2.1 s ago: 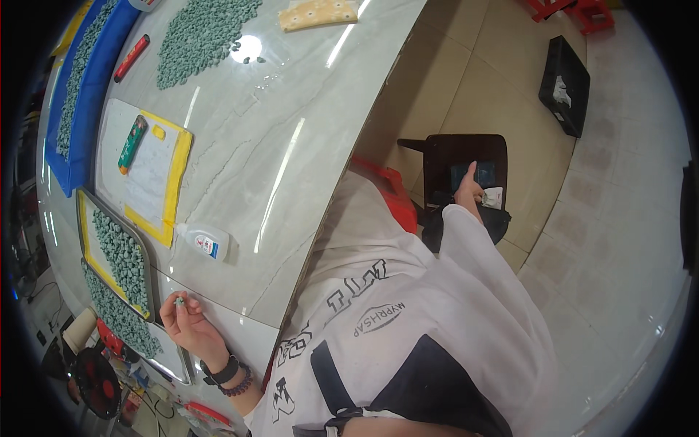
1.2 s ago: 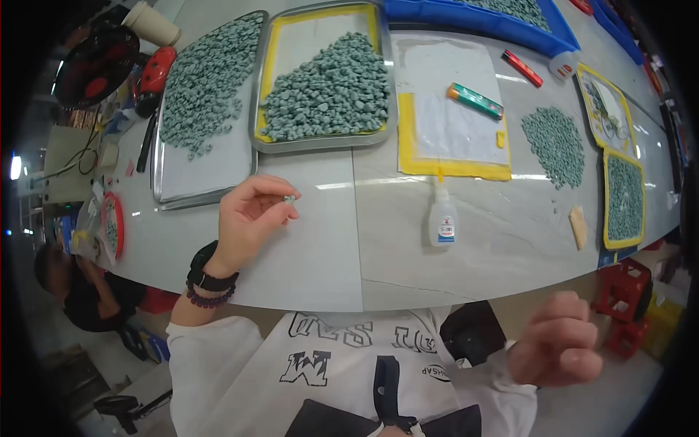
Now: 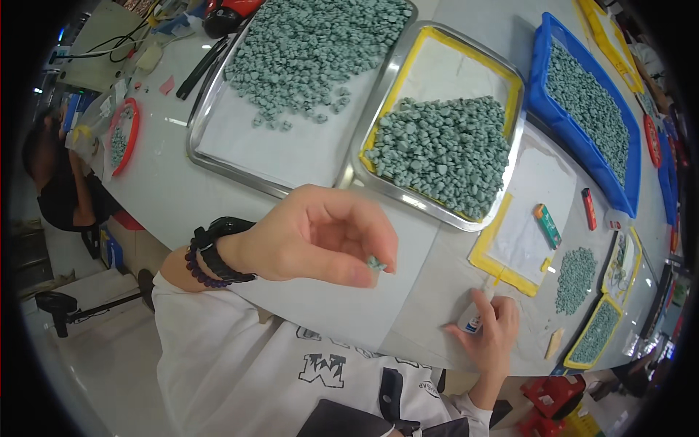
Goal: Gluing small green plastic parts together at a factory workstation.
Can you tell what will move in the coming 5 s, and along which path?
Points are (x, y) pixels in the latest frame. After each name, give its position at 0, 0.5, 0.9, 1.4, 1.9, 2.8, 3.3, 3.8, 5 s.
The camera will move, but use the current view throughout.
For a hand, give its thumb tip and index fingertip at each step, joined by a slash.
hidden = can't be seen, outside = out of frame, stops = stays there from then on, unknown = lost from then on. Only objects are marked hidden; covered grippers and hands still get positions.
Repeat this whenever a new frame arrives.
white glue bottle with yellow nozzle: (474, 314) (479, 342) (488, 343) (485, 340) stops
left hand: (362, 281)/(375, 257) (374, 145)/(393, 114) (487, 113)/(493, 94) (501, 108)/(498, 97) (488, 134)/(478, 125) (452, 101)/(438, 99) (456, 126)/(440, 119) (455, 161)/(446, 152) (466, 172)/(445, 159)
right hand: (444, 331)/(480, 291) (455, 326)/(479, 321) (474, 318)/(498, 316) (471, 317)/(494, 313) (474, 314)/(497, 309) (469, 315)/(493, 310) stops

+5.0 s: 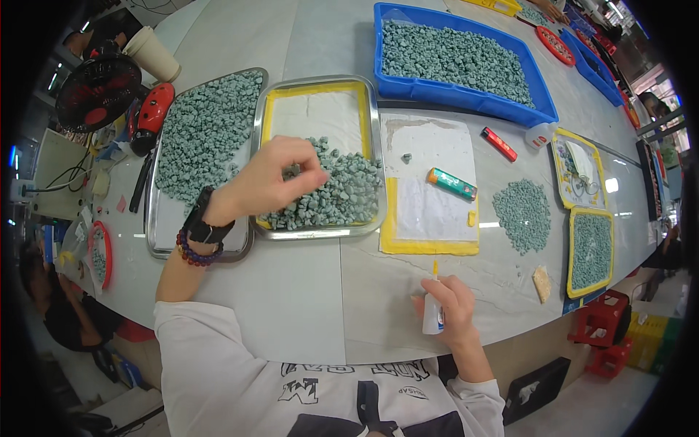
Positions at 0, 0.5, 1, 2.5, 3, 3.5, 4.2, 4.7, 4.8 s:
left hand: (323, 181)/(305, 180) (300, 164)/(303, 163) (288, 158)/(306, 141) (326, 139)/(325, 144) (298, 123)/(322, 127) (290, 130)/(313, 140) (314, 125)/(335, 127) (363, 152)/(369, 143) (371, 163)/(375, 153)

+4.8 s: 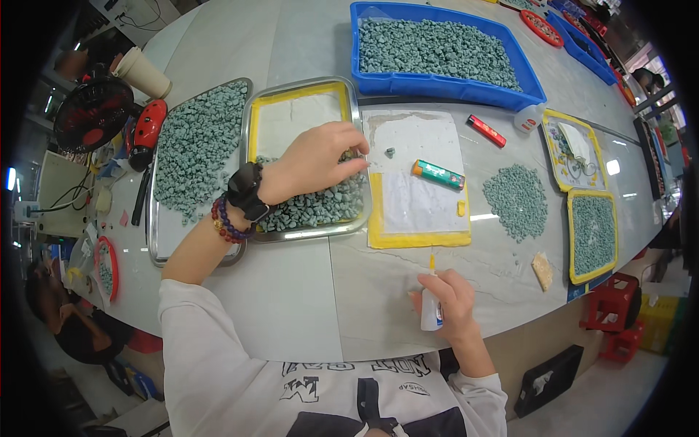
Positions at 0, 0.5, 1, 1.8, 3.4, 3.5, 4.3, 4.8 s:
white glue bottle with yellow nozzle: (431, 308) (432, 308) (446, 315) (364, 324) hidden hidden (401, 319) (402, 268)
small green plastic piece: (390, 152) (390, 152) (355, 279) (341, 280) (346, 289) (346, 289) (338, 289) (334, 289)
left hand: (357, 160)/(360, 150) (372, 142)/(372, 137) (350, 276)/(366, 267) (330, 288)/(344, 271) (335, 299)/(351, 280) (335, 300)/(351, 280) (327, 296)/(340, 281) (325, 295)/(338, 281)
right hand: (415, 294)/(424, 277) (415, 293)/(424, 278) (420, 299)/(436, 283) (357, 362)/(362, 309) unknown

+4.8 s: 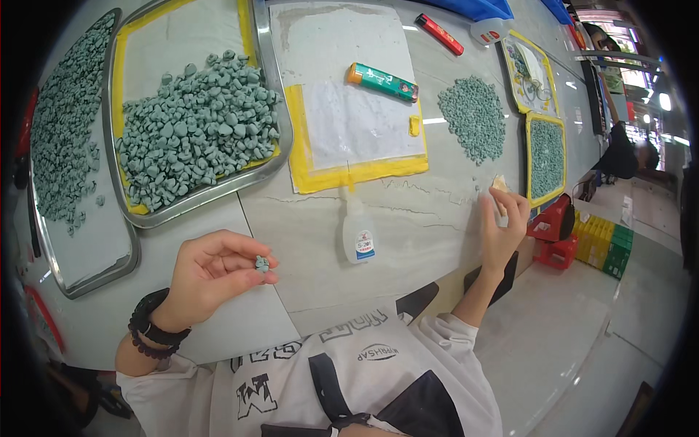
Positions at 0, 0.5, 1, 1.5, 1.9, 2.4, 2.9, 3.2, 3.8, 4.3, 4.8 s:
small green plastic piece: (262, 264) (268, 272) (275, 280) (278, 285) (276, 288) (278, 277) (279, 282) (280, 282) (285, 283) (278, 278) (273, 270)
tiny green plastic part: (477, 188) (438, 209) (377, 239) (294, 278) (293, 282) hidden hidden hidden hidden hidden hidden
left hand: (253, 276)/(263, 252) (268, 289)/(283, 265) (268, 294)/(287, 268) (271, 299)/(291, 277) (271, 305)/(290, 282) (266, 290)/(273, 272) (265, 293)/(272, 282) (263, 293)/(271, 287) unknown
right hand: (486, 198)/(493, 191) (295, 284)/(283, 289) (305, 266)/(292, 267) (295, 282)/(298, 272) (293, 288)/(297, 276) (282, 288)/(294, 278) (282, 287)/(296, 278) (282, 289)/(295, 277) (281, 289)/(296, 280) (279, 288)/(287, 275) (294, 272)/(285, 271)

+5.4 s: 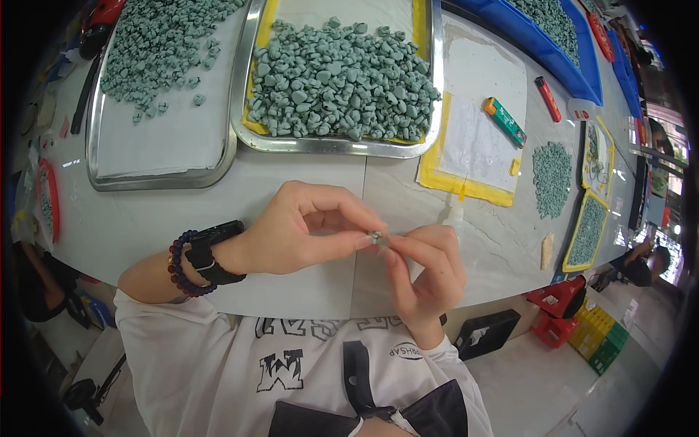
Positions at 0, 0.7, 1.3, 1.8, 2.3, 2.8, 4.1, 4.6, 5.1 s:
small green plastic piece: (375, 236) (372, 226) (373, 229) (377, 254) (376, 224) (377, 228) (375, 230) (377, 233) (378, 235)
left hand: (359, 242)/(377, 229) (353, 235)/(374, 219) (356, 238)/(377, 221) (361, 257)/(386, 243) (359, 233)/(379, 216) (360, 236)/(381, 220) stops
right hand: (390, 250)/(400, 243) (404, 284)/(403, 276) (407, 269)/(406, 262) (399, 275)/(408, 265) (400, 276)/(400, 270) (388, 267)/(384, 260) (390, 265)/(393, 262) (397, 270)/(402, 268) (386, 262)/(390, 261)

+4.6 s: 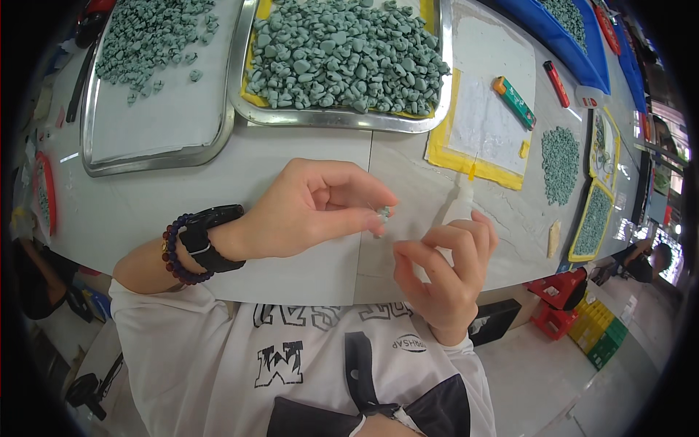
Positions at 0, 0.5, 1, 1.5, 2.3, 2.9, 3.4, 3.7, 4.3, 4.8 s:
right hand: (404, 254)/(409, 252) (392, 245)/(397, 244) (413, 242)/(417, 239) (401, 231)/(399, 226) (396, 234)/(395, 230) (391, 235)/(399, 225) (392, 231)/(399, 220) stops

